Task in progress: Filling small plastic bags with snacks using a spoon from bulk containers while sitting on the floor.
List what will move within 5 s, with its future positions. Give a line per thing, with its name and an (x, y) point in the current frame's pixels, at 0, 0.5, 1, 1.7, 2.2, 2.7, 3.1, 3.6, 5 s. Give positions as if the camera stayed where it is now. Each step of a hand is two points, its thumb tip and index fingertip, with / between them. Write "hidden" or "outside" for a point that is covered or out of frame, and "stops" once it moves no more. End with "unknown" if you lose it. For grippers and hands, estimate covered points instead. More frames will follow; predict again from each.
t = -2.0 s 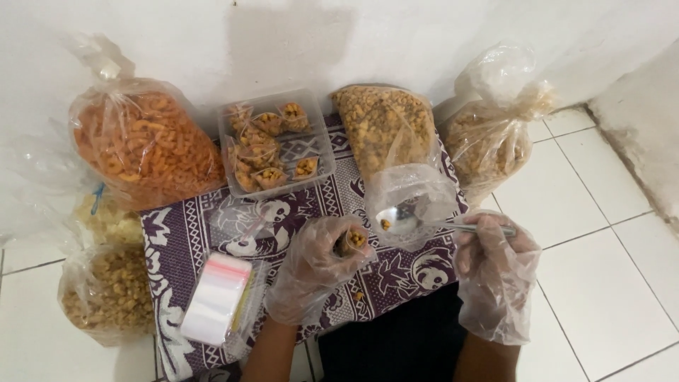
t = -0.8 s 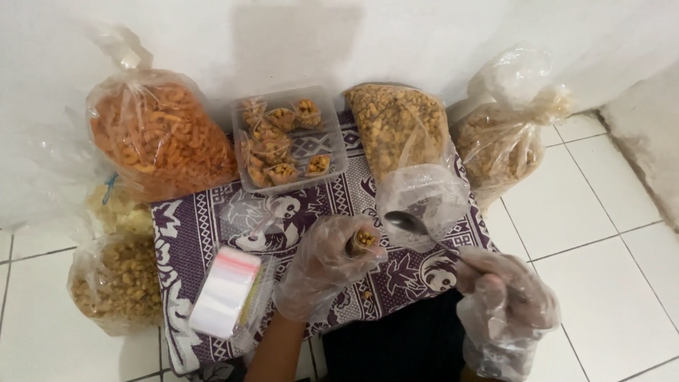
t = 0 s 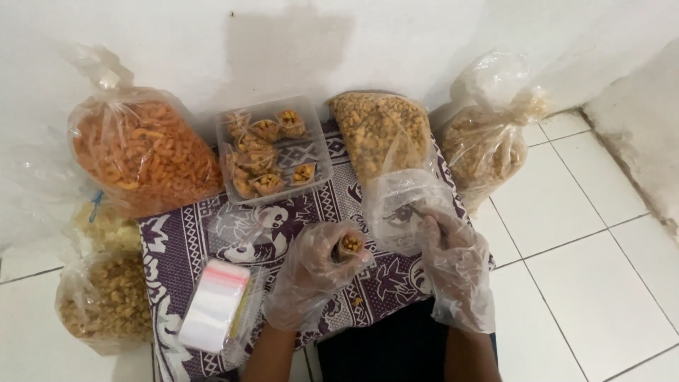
metal spoon: (422, 214) (420, 216) (427, 217) (447, 222) (405, 253) (389, 260) (451, 247) (425, 216) (408, 246)
left hand: (373, 248)/(360, 243) (377, 246)/(362, 236) (377, 244)/(359, 231) (373, 250)/(362, 241) (357, 236)/(343, 241) (356, 240)/(360, 251) (365, 244)/(358, 246) (368, 251)/(358, 243) (365, 242)/(365, 239)
right hand: (428, 219)/(423, 215) (423, 217)/(414, 211) (449, 212)/(439, 214) (497, 222)/(479, 222) (439, 252)/(423, 250) (404, 271)/(404, 264) (480, 257)/(468, 248) (436, 216)/(434, 223) (449, 241)/(433, 245)

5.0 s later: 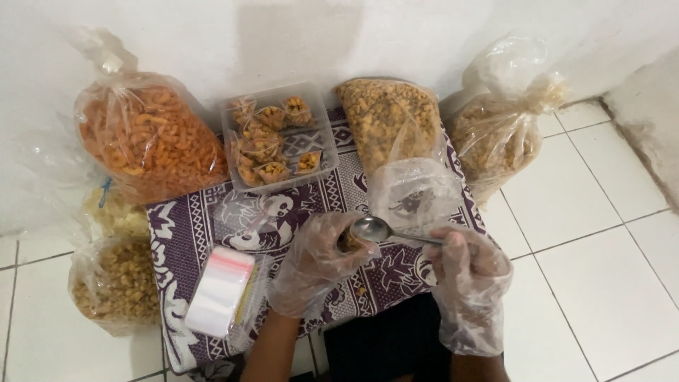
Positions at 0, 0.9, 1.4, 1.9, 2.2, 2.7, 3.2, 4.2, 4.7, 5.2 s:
metal spoon: (412, 237) (454, 239) (438, 209) (427, 207) (432, 213) (435, 216) (454, 223) (392, 254) (453, 223) (422, 207)
small plastic bag of snacks: (350, 240) (350, 236) (352, 237) (351, 235) (351, 235) (350, 235) (353, 239) (341, 253) (343, 251) (347, 251)
left hand: (369, 232)/(368, 229) (357, 223)/(365, 233) (356, 228)/(369, 236) (366, 237)/(361, 227) (360, 232)/(360, 224) (351, 225)/(368, 240) (374, 249)/(366, 235) (348, 241)/(358, 262) (342, 235)/(363, 264) (354, 247)/(357, 245)
right hand: (454, 233)/(438, 236) (465, 249)/(463, 238) (439, 217)/(433, 209) (426, 208)/(430, 211) (444, 206)/(445, 214) (456, 209)/(447, 216) (490, 210)/(472, 223) (410, 262)/(407, 254) (471, 228)/(464, 222) (428, 212)/(423, 202)

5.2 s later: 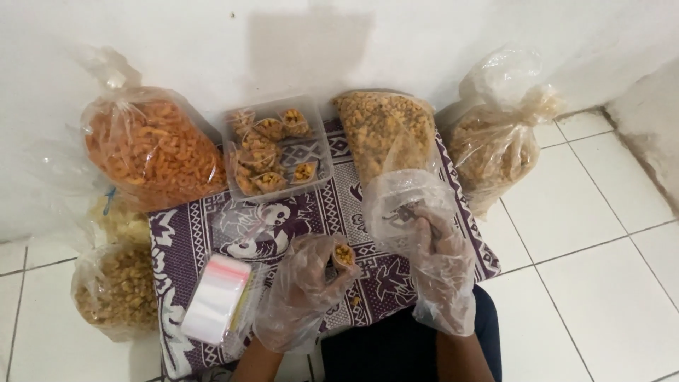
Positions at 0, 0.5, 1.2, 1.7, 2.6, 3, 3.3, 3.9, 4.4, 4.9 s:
metal spoon: (418, 216) (423, 223) (442, 225) (442, 223) (411, 256) (402, 264) (404, 262) (384, 268) (381, 265) (444, 266)
left hand: (348, 255)/(349, 253) (352, 256)/(346, 250) (340, 245)/(358, 272) (350, 256)/(355, 257) (354, 258)/(349, 247) (358, 268)/(347, 230) (353, 261)/(343, 240) (358, 266)/(340, 227) (351, 252)/(348, 271) (346, 244)/(358, 262)
right hand: (424, 221)/(419, 211) (443, 221)/(434, 220) (474, 213)/(462, 222) (471, 216)/(460, 218) (436, 259)/(427, 253) (426, 271)/(420, 263) (423, 269)/(421, 264) (399, 274)/(401, 262) (401, 278)/(397, 264) (456, 269)/(477, 280)

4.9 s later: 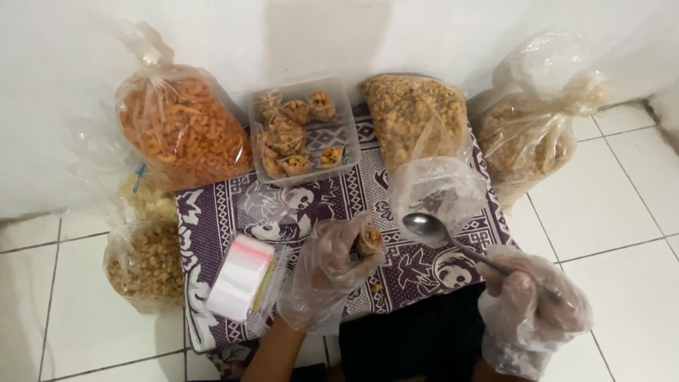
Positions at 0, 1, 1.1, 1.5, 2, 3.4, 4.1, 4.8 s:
metal spoon: (475, 255) (444, 213) (445, 214) (462, 217) (475, 235) (416, 254) (469, 244) (446, 203)
left hand: (370, 230)/(384, 247) (376, 235)/(396, 249) (376, 236)/(397, 250) (388, 252)/(371, 228) (383, 238)/(369, 209) (368, 232)/(386, 245) (372, 237)/(376, 232) (389, 252)/(370, 211)
right hand: (486, 258)/(512, 269) (459, 210)/(454, 212) (462, 211)/(455, 212) (495, 209)/(480, 213) (520, 227)/(499, 231) (436, 265)/(435, 255) (491, 254)/(480, 241) (450, 205)/(447, 196)

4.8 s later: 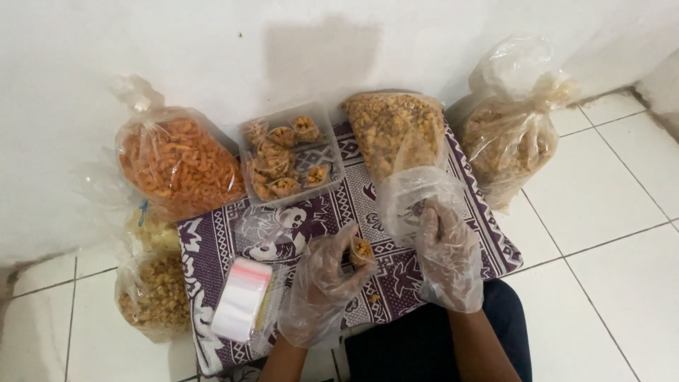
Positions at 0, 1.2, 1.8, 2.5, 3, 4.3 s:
metal spoon: (429, 209) (440, 203) (437, 202) (445, 214) (467, 219) (399, 264)
left hand: (374, 261)/(351, 224) (374, 257)/(353, 222) (372, 257)/(349, 227) (372, 256)/(352, 223) (367, 258)/(355, 227) (354, 241)/(374, 247)
right hand: (431, 211)/(429, 203) (431, 217)/(449, 208) (442, 207)/(443, 201) (453, 202)/(440, 206) (495, 202)/(472, 211) (428, 272)/(416, 270)

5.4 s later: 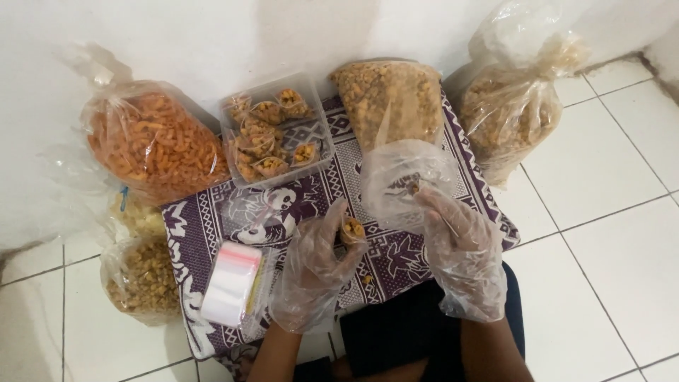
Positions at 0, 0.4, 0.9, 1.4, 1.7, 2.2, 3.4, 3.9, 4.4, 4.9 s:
metal spoon: (420, 193) (415, 191) (423, 190) (423, 193) (430, 195) (454, 199) (401, 239) (378, 243) (444, 191) (424, 188)
small plastic bag of snacks: (350, 233) (350, 234) (349, 232) (350, 231) (349, 232) (345, 234) (336, 241) (322, 242) stops
left hand: (361, 226)/(358, 205) (357, 224)/(353, 204) (349, 218)/(360, 206) (358, 223)/(355, 207) (351, 223)/(360, 213) (352, 235)/(344, 216) (338, 217)/(342, 253) (332, 218)/(327, 248) (329, 231)/(327, 241) (327, 234)/(320, 233)
right hand: (432, 212)/(422, 196) (423, 205)/(416, 193) (416, 194)/(421, 185) (428, 194)/(418, 190) (441, 184)/(428, 185) (480, 190)/(463, 204) (425, 240)/(413, 232) (401, 261)/(392, 247) (463, 198)/(456, 191) (428, 196)/(425, 185)

